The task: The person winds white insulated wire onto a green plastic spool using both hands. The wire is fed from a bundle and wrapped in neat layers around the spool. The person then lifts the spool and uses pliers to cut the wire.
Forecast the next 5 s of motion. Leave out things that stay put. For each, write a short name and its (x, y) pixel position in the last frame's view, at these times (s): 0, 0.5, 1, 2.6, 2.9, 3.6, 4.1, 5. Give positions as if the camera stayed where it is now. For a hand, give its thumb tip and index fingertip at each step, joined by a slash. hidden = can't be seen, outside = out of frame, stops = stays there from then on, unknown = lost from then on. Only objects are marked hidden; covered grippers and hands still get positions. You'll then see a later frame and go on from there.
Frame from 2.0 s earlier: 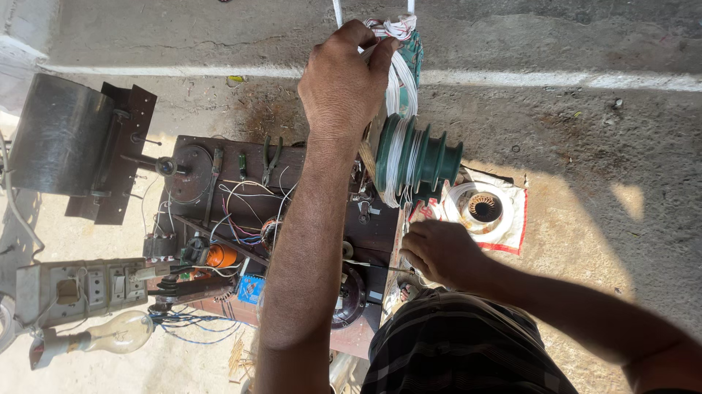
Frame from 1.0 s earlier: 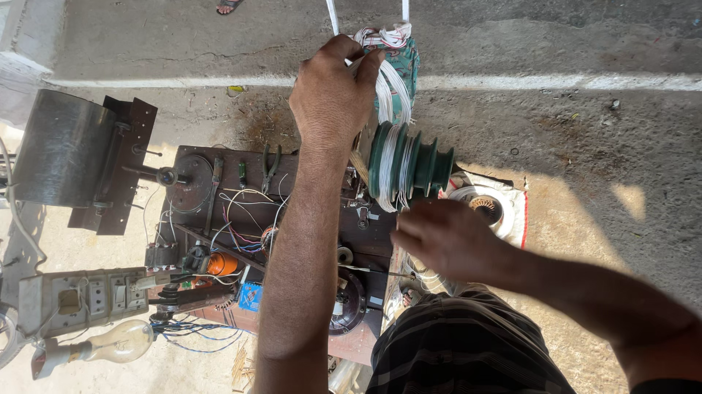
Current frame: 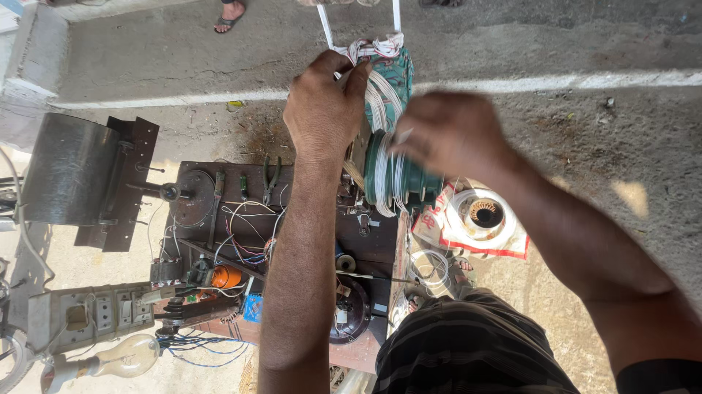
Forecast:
right hand: (399, 153)/(420, 142) (397, 248)/(402, 250) (422, 111)/(430, 118) (404, 130)/(420, 126) (416, 189)/(416, 183) (421, 114)/(431, 120) (395, 266)/(399, 265) (405, 243)/(411, 239)

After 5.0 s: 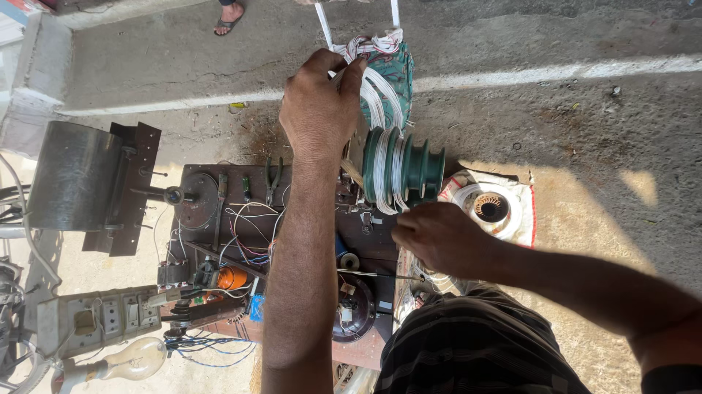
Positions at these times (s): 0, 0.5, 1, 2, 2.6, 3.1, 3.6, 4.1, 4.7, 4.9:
right hand: (405, 242)/(411, 238) (423, 174)/(421, 169) (400, 189)/(402, 190) (399, 170)/(422, 158) (405, 246)/(409, 244) (424, 114)/(435, 119) (400, 256)/(409, 257) (394, 97)/(420, 74) (383, 195)/(427, 167) (384, 138)/(424, 115)

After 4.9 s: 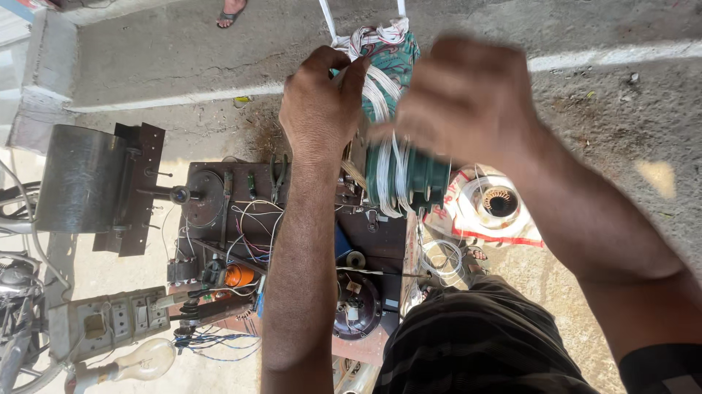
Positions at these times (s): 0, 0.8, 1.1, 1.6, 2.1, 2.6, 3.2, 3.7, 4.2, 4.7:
right hand: (387, 144)/(430, 118) (404, 257)/(418, 259) (402, 177)/(420, 159) (424, 211)/(427, 214) (408, 121)/(425, 113) (411, 243)/(416, 247) (426, 126)/(437, 132) (411, 274)/(415, 264) (426, 147)/(425, 147) (392, 283)/(401, 276)

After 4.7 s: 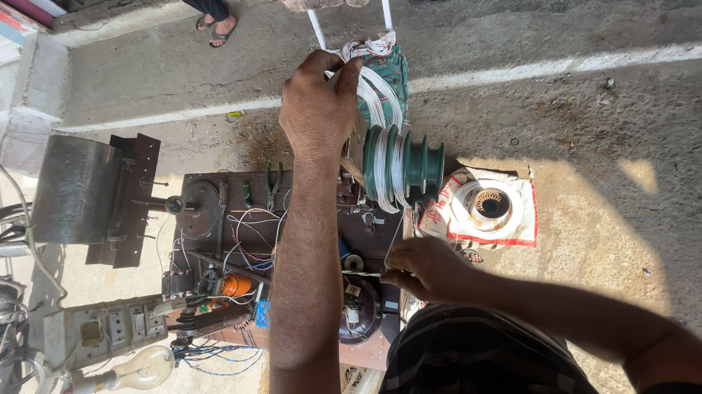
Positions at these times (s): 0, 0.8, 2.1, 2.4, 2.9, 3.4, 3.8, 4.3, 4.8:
right hand: (389, 284)/(398, 277) (406, 251)/(408, 253) (403, 99)/(423, 99) (416, 205)/(419, 208) (393, 158)/(410, 148) (421, 206)/(423, 208) (404, 212)/(409, 214) (415, 204)/(420, 207) (400, 152)/(421, 136)

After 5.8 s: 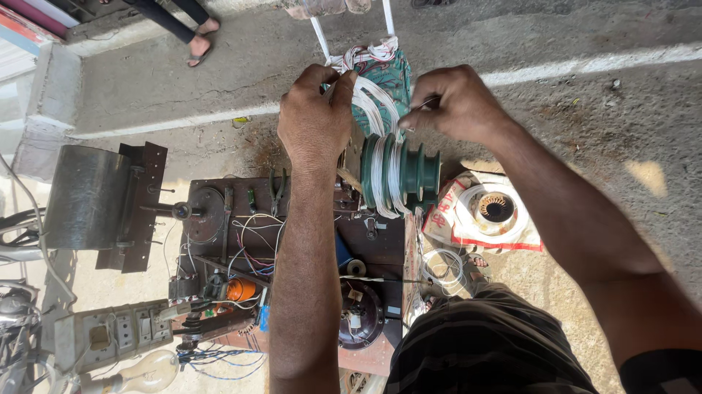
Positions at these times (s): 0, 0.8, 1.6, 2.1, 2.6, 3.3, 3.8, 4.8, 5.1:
right hand: (408, 123)/(425, 118) (405, 190)/(409, 191) (407, 266)/(411, 264) (428, 171)/(427, 175) (411, 217)/(412, 218) (411, 257)/(414, 255) (413, 108)/(429, 111) (401, 146)/(411, 137) (428, 166)/(432, 166)

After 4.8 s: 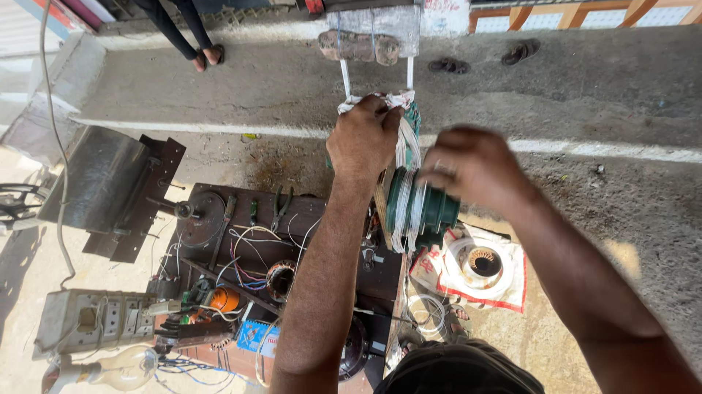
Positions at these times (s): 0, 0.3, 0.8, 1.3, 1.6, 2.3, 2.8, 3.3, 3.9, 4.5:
right hand: (424, 181)/(436, 175) (432, 208)/(435, 209) (401, 295)/(410, 292) (441, 161)/(450, 164) (421, 250)/(422, 255) (444, 160)/(448, 164) (417, 264)/(418, 267) (423, 222)/(431, 220) (427, 231)/(426, 232) (406, 288)/(408, 281)

